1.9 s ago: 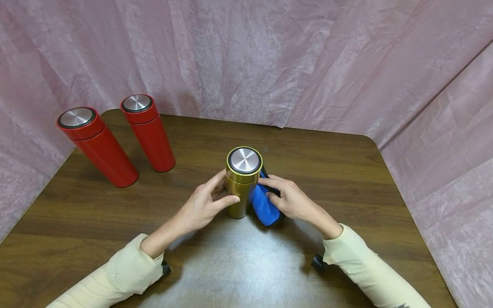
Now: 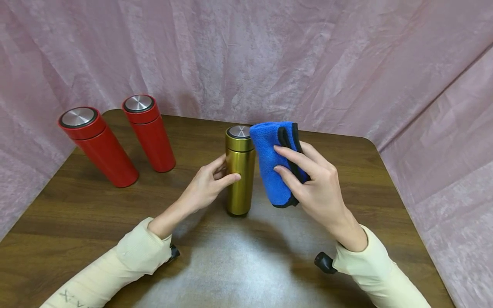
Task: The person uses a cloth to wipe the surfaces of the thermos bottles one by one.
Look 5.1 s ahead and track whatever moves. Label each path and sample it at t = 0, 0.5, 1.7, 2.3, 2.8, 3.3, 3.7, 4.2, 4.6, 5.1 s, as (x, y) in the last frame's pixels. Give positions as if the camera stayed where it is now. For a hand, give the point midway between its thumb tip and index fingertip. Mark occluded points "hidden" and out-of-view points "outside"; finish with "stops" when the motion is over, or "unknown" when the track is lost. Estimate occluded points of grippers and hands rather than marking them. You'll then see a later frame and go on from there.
blue cloth with black trim: (276, 163) (265, 169) (262, 220) (271, 225) (278, 206) (285, 184) (279, 164) (263, 171) (259, 187) (260, 204)
right hand: (273, 160) (259, 168) (256, 216) (258, 218) (261, 196) (271, 168) (274, 158) (259, 172) (253, 185) (254, 202)

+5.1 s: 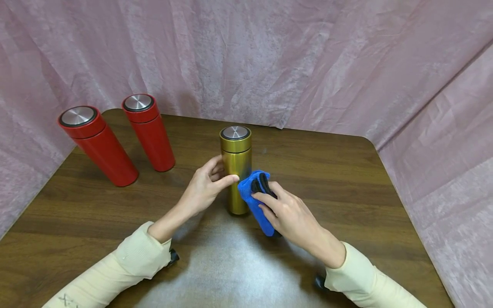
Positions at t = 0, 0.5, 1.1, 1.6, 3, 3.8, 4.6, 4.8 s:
gold thermos bottle: (237, 173) (237, 173) (239, 173) (229, 170) (207, 146) stops
blue cloth with black trim: (260, 203) (260, 220) (268, 225) (275, 225) (270, 209) (266, 192) (253, 216) (256, 221)
left hand: (232, 166) (233, 165) (233, 164) (224, 163) (196, 145) (196, 144) stops
right hand: (254, 201) (254, 216) (257, 220) (267, 213) (271, 198) (268, 181) (254, 201) (256, 204)

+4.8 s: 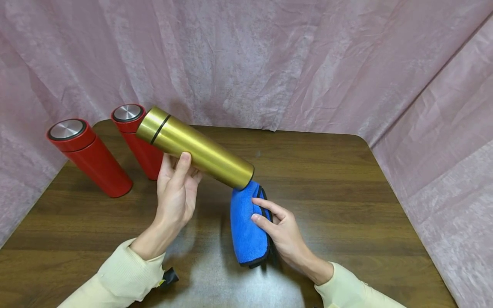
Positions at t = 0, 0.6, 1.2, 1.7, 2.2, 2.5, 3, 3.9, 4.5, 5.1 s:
gold thermos bottle: (199, 151) (200, 153) (202, 156) (201, 156) (200, 155) (200, 154) (199, 154) (192, 167) (164, 178) (135, 180)
blue cloth with black trim: (250, 224) (263, 213) (265, 193) (257, 196) (254, 203) (250, 210) (257, 213) (265, 212) (283, 205) (309, 202)
left hand: (184, 147) (186, 149) (189, 152) (187, 152) (187, 151) (186, 150) (185, 150) (182, 163) (158, 175) (133, 179)
right hand: (249, 207) (264, 198) (266, 181) (257, 184) (252, 191) (250, 197) (257, 198) (265, 198) (285, 193) (311, 189)

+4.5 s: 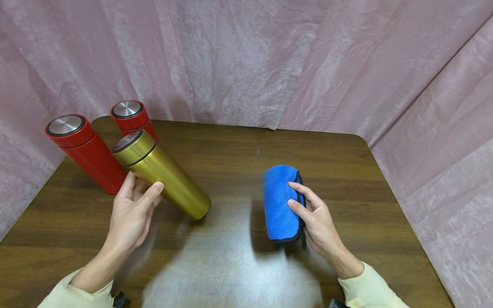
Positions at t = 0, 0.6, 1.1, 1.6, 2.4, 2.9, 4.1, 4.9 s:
gold thermos bottle: (164, 176) (134, 177) (121, 174) (121, 173) (123, 176) stops
blue cloth with black trim: (283, 204) (309, 201) (321, 202) (330, 202) (336, 195) (327, 186) (294, 187) (296, 189)
left hand: (158, 173) (132, 177) (119, 173) (119, 171) (120, 174) (123, 179) (124, 188) (121, 188)
right hand: (284, 192) (311, 188) (323, 189) (334, 190) (339, 183) (329, 176) (292, 177) (289, 179)

